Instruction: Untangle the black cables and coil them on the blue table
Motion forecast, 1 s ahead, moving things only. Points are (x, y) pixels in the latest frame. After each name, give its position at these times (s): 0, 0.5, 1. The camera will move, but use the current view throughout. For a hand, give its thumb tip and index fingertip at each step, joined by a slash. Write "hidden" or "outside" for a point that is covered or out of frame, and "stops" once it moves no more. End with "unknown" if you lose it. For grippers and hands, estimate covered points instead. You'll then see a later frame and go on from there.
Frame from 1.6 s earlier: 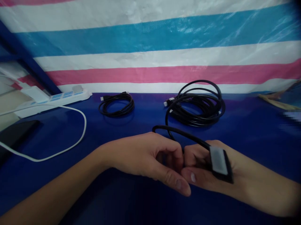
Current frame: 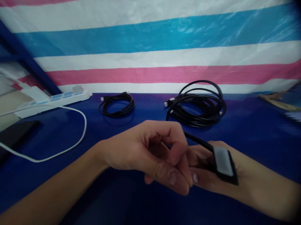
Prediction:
left hand: (187, 188)/(171, 161) (189, 190)/(171, 171) (186, 197)/(160, 178)
right hand: (183, 179)/(197, 187) (183, 184)/(190, 188) (183, 184)/(192, 186)

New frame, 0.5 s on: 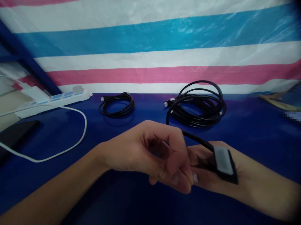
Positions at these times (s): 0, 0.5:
left hand: (189, 190)/(172, 171) (186, 197)/(161, 178)

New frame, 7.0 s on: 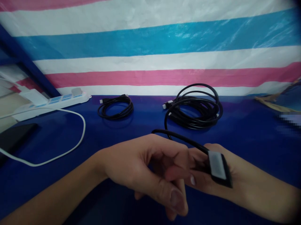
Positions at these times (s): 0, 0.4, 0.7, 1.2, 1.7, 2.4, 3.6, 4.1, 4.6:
black HDMI cable: (184, 145) (183, 147) (183, 147) (184, 147) (183, 149) (182, 148) (196, 163) (190, 132) (184, 135)
right hand: (184, 191)/(196, 191) (180, 183)/(199, 187) (183, 188)/(199, 192) (180, 179)/(194, 187) (184, 193)/(204, 192) (182, 191)/(204, 187) (191, 174)/(186, 182) (199, 130)/(228, 163) (199, 177)/(186, 154)

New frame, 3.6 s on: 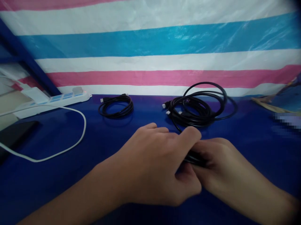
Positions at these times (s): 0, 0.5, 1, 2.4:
black HDMI cable: (193, 156) (188, 127) (182, 130) (175, 128)
left hand: (187, 167)/(189, 154) (176, 126)/(171, 127) (163, 110)/(161, 114) (149, 104)/(141, 124)
right hand: (189, 167)/(184, 175) (196, 125)/(222, 155) (194, 164)/(184, 145) (196, 143)/(173, 119)

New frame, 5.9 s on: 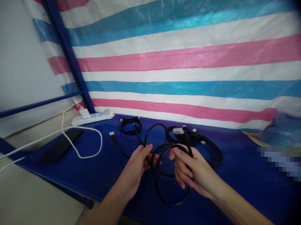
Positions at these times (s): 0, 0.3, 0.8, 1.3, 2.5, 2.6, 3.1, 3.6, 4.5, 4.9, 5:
black HDMI cable: (167, 162) (167, 152) (175, 133) (166, 140) (166, 138) (168, 137) (173, 150) (168, 144) (166, 138) (172, 136) (170, 138)
left hand: (153, 147)/(154, 150) (157, 131)/(152, 128) (172, 131)/(166, 131) (167, 142)/(166, 134) (161, 144)/(169, 137) (155, 148)/(171, 136) (160, 135)/(150, 125) (170, 144)/(166, 144) (164, 139)/(163, 138) (160, 127)/(171, 135) (168, 138)/(173, 145)
right hand: (173, 146)/(170, 159) (174, 142)/(172, 151) (178, 133)/(175, 139) (166, 142)/(166, 145) (170, 137)/(169, 142) (176, 138)/(173, 141) (168, 152)/(165, 155) (167, 145)/(165, 147) (172, 137)/(177, 148) (181, 126)/(185, 143) (176, 129)/(184, 146)

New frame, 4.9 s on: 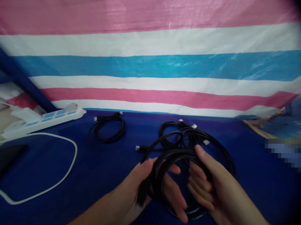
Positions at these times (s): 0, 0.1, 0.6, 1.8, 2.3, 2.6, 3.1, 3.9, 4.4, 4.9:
black HDMI cable: (179, 172) (175, 175) (159, 165) (162, 179) (164, 172) (164, 175) (162, 185) (170, 176) (174, 188) (145, 152)
left hand: (152, 153)/(176, 166) (172, 186)/(184, 201) (157, 157)/(139, 183) (171, 179)/(161, 199) (163, 176)/(143, 191) (145, 147)/(142, 184) (173, 188)/(153, 211) (177, 198)/(160, 208) (171, 200)/(159, 211) (136, 148)/(120, 168)
right hand: (195, 145)/(203, 182) (185, 152)/(201, 186) (175, 161)/(180, 189) (173, 162)/(162, 163) (186, 155)/(172, 146) (181, 159)/(165, 151) (178, 181)/(160, 172) (168, 178)/(190, 202) (170, 184)/(180, 195) (173, 169)/(167, 147)

